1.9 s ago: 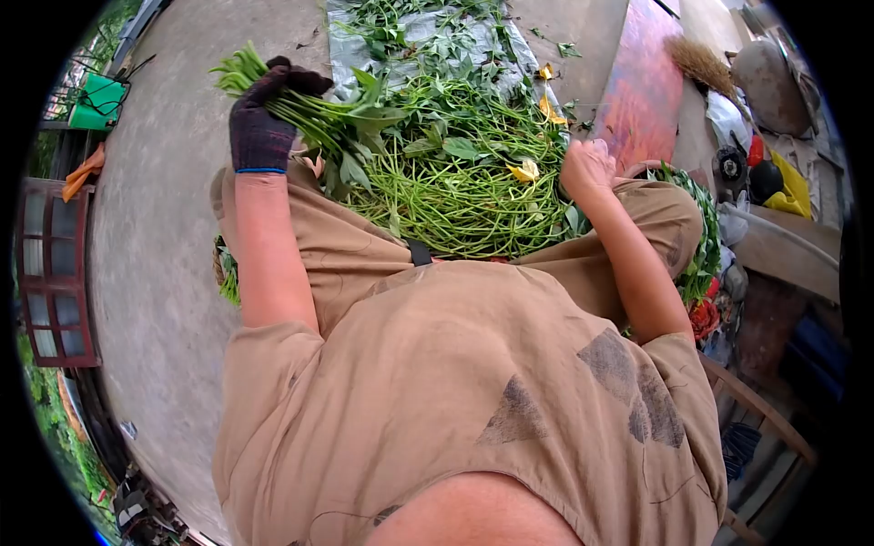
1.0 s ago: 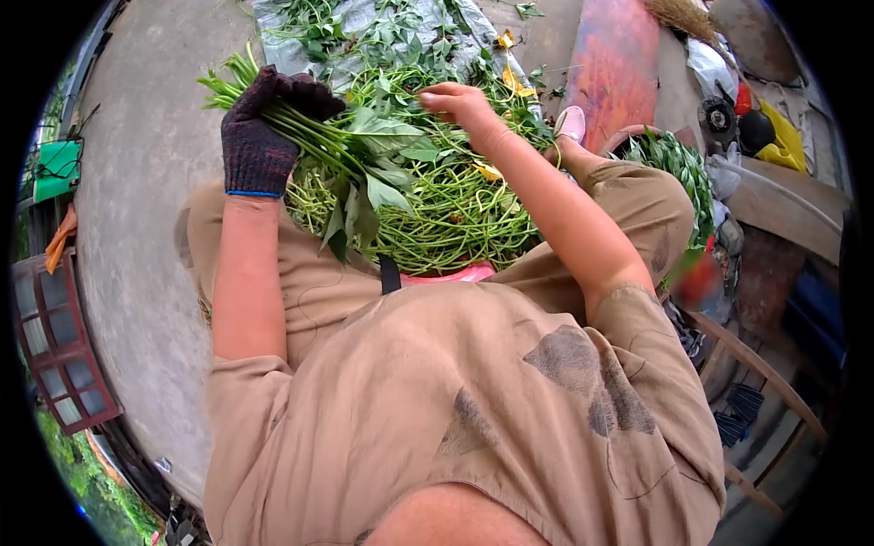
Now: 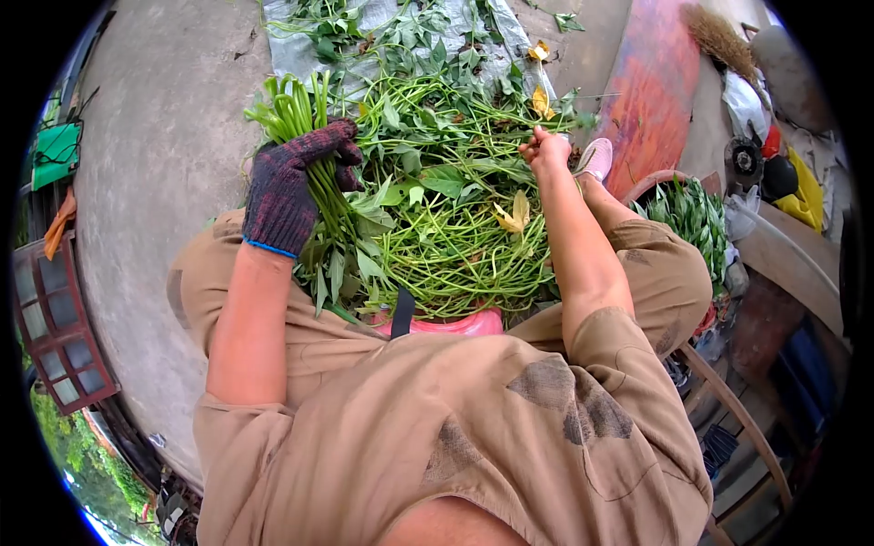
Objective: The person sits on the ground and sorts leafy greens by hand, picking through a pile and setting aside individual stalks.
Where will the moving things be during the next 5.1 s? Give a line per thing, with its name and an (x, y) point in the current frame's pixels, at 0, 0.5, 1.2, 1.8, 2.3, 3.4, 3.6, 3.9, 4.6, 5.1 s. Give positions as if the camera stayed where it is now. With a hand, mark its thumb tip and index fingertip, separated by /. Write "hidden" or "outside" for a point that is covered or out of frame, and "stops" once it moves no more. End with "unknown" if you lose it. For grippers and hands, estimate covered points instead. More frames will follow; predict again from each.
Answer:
bunch of leafy green stalks: (322, 188) (315, 231) (285, 269) (411, 272) (343, 189) (412, 263) (369, 239) (410, 287) (409, 300) (406, 289)
long leafy green vine: (512, 128) (651, 95) (536, 259) (534, 316) (576, 335) (543, 293) (558, 256) (532, 214) (452, 329) (541, 198)
left hand: (329, 131)/(346, 128) (322, 166)/(340, 162) (247, 210)/(261, 201) (458, 244)/(448, 223) (350, 154)/(343, 162) (437, 220)/(441, 225) (374, 174)/(379, 177) (449, 256)/(449, 262) (433, 263)/(444, 267) (434, 267)/(434, 262)
right hand: (537, 126)/(536, 132) (751, 92)/(731, 94) (543, 234)/(545, 243) (543, 311)/(530, 308) (602, 316)/(590, 315) (547, 268)/(540, 269) (571, 238)/(560, 237) (534, 208)/(535, 197) (453, 331)/(441, 327) (529, 193)/(556, 154)

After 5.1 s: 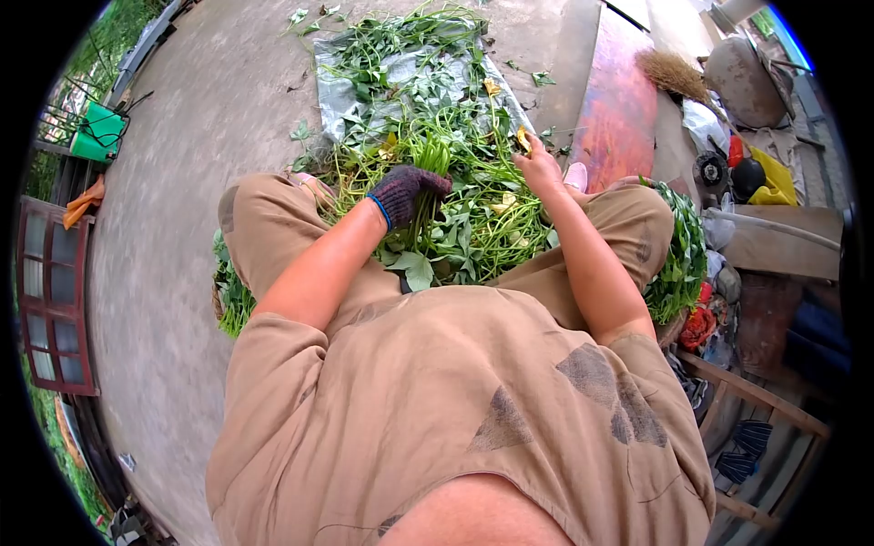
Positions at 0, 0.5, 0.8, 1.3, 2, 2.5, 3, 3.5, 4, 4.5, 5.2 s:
bunch of leafy green stalks: (425, 205) (419, 203) (407, 186) (444, 197) (437, 195) (431, 200) (421, 185) (338, 156) (380, 142) (423, 167) (401, 175)
long leafy green vine: (522, 164) (507, 146) (519, 144) (475, 149) (467, 133) (511, 126) (463, 157) outside (444, 161) (447, 175) (450, 185)
left hand: (446, 183)/(446, 183) (434, 176)/(436, 180) (417, 149)/(425, 155) (466, 182)/(471, 179) (458, 183)/(464, 185) (445, 176)/(453, 179) (433, 156)/(441, 157) (317, 113)/(321, 109) (397, 117)/(402, 102) (428, 135)/(447, 128) (431, 132)/(429, 143)
right hand: (512, 155)/(528, 134) (502, 143)/(505, 139) (510, 145)/(518, 144) (476, 152)/(480, 148) (455, 134)/(447, 123) (515, 101)/(510, 103) (461, 173)/(456, 140) outside (462, 188)/(453, 171) (459, 197)/(460, 197) (456, 200)/(458, 213)

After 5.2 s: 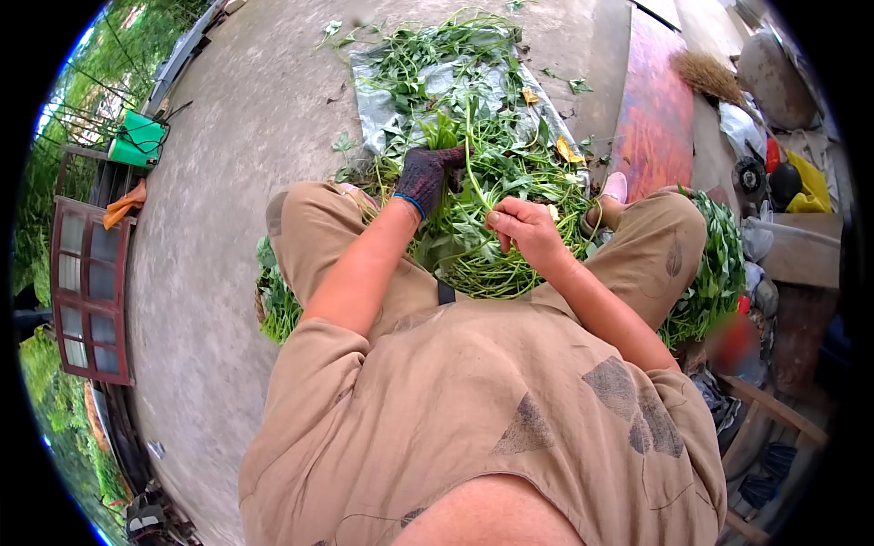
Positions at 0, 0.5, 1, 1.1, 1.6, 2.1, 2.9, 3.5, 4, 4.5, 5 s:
bunch of leafy green stalks: (437, 191) (394, 191) (368, 159) (420, 172) (475, 195) (489, 209) (473, 207) (441, 193) (488, 218) (461, 195) (486, 220)
long leafy green vine: (483, 202) (492, 205) (549, 176) (527, 180) (526, 179) (529, 173) (532, 150) (544, 183) (529, 175) (523, 182) (557, 158)
left hand: (465, 148)/(464, 159) (393, 135)/(392, 149) (398, 126)/(394, 129) (465, 158)/(463, 145) (502, 182)/(501, 180) (514, 194)/(519, 187) (500, 185)/(502, 190) (461, 153)/(462, 163) (518, 199)/(522, 194) (482, 169)/(471, 168) (513, 209)/(514, 200)
right hand: (489, 217)/(492, 229) (505, 218)/(509, 226) (554, 171)/(550, 183) (533, 179)/(528, 190) (532, 180)/(526, 192) (532, 175)/(525, 181) (530, 160)/(530, 150) (542, 190)/(544, 198) (522, 175)/(522, 183) (527, 187)/(527, 195) (554, 159)/(544, 155)

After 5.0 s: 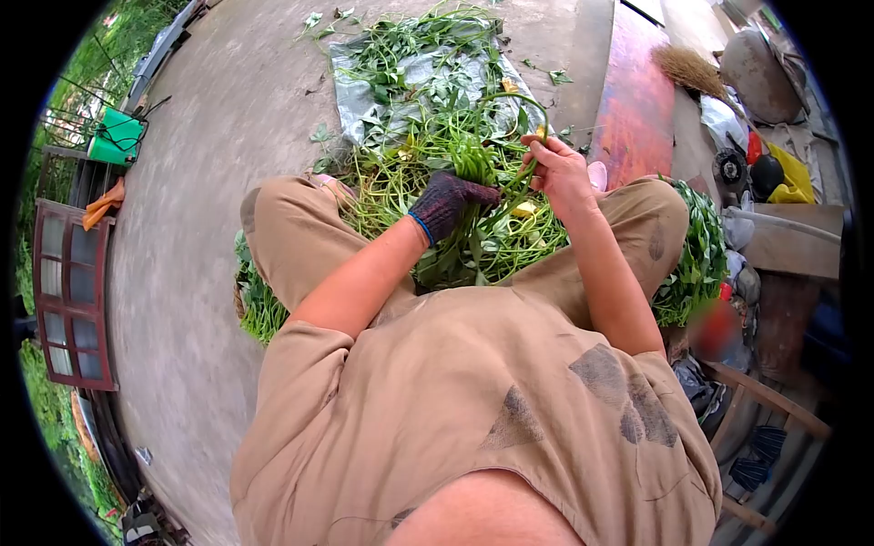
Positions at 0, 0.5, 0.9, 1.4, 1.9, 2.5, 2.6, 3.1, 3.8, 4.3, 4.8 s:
bunch of leafy green stalks: (467, 205) (384, 168) (341, 157) (480, 201) (462, 201) (455, 199) (478, 208) (455, 202) (472, 219) (438, 194) (310, 138)
long leafy green vine: (538, 143) (595, 137) (592, 177) (522, 175) (519, 193) (532, 195) (518, 196) (539, 184) (512, 189) (495, 148) (525, 96)
left hand: (494, 193)/(495, 185) (357, 116)/(360, 124) (289, 114)/(294, 128) (504, 196)/(506, 193) (489, 177)/(491, 180) (480, 182)/(487, 184) (498, 197)/(506, 192) (476, 179)/(485, 173) (489, 219)/(487, 216) (450, 166)/(456, 170) (270, 120)/(273, 117)
right hand: (535, 143)/(525, 140) (599, 141)/(598, 142) (610, 150)/(609, 154) (518, 166)/(517, 169) (514, 183)/(511, 158) (534, 175)/(532, 165) (519, 176)/(518, 165) (553, 161)/(545, 149) (506, 189)/(518, 189) (499, 131)/(505, 135) (575, 72)/(561, 77)

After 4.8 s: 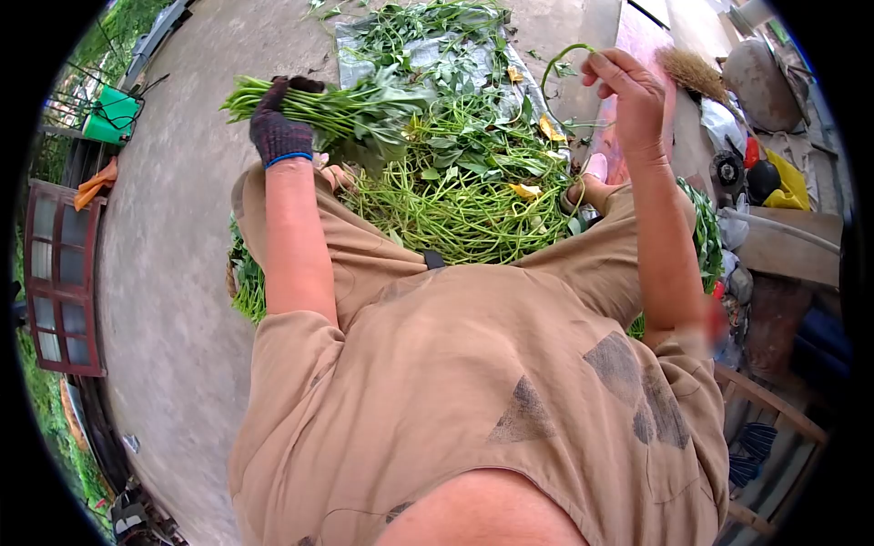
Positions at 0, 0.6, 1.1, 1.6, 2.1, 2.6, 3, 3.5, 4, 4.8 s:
bunch of leafy green stalks: (321, 106) (297, 131) (357, 123) (467, 153) (601, 184) (687, 266) (630, 298) (657, 292) hidden hidden
long leafy green vine: (549, 75) (518, 240) hidden hidden hidden hidden hidden hidden hidden hidden
left hand: (281, 86)/(283, 83) (266, 97)/(262, 97) (331, 88)/(344, 82) (475, 131)/(485, 125) (631, 209)/(631, 182) (653, 168)/(650, 150) (599, 153)/(597, 143) (461, 84)/(460, 83) (431, 91)/(431, 92) (432, 99)/(424, 101)
right hand: (599, 57)/(585, 60) (528, 246)/(532, 248) (539, 240)/(547, 232) (486, 188)/(509, 139) (534, 176)/(548, 134) (709, 296)/(706, 290) (654, 291)/(642, 296) (636, 282)/(643, 283) (676, 166)/(683, 175) (565, 159)/(565, 159)

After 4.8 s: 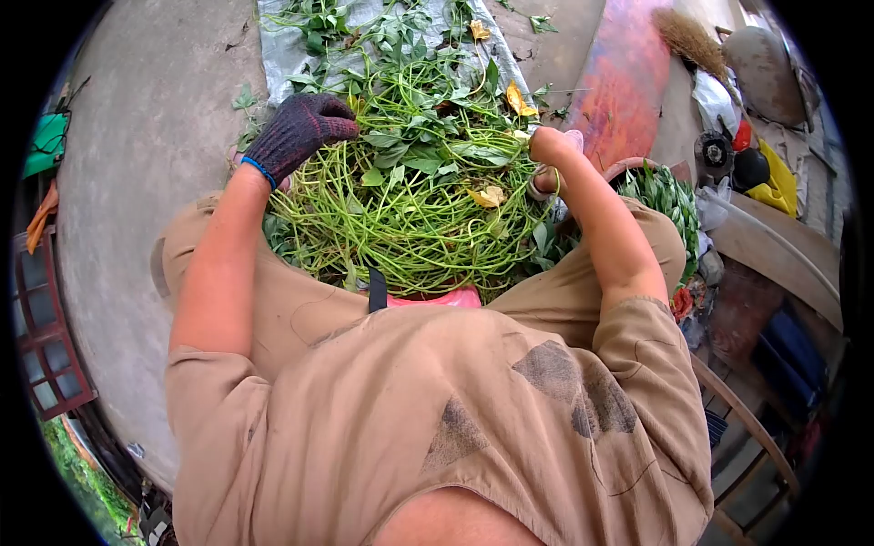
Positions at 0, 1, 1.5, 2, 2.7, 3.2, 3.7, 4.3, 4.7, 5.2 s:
long branching green vine: (498, 139) (716, 219) (600, 290) (403, 207) (398, 163) (431, 184) (435, 183) (495, 183) (462, 180) (465, 190)
left hand: (355, 130)/(347, 121) (409, 185)/(403, 158) (402, 219)/(412, 137) (291, 173)/(318, 169) (284, 129)/(301, 137) (362, 175)/(377, 156) (353, 129)/(341, 118) (261, 118)/(263, 118) (415, 161)/(416, 156) (441, 192)/(414, 185)

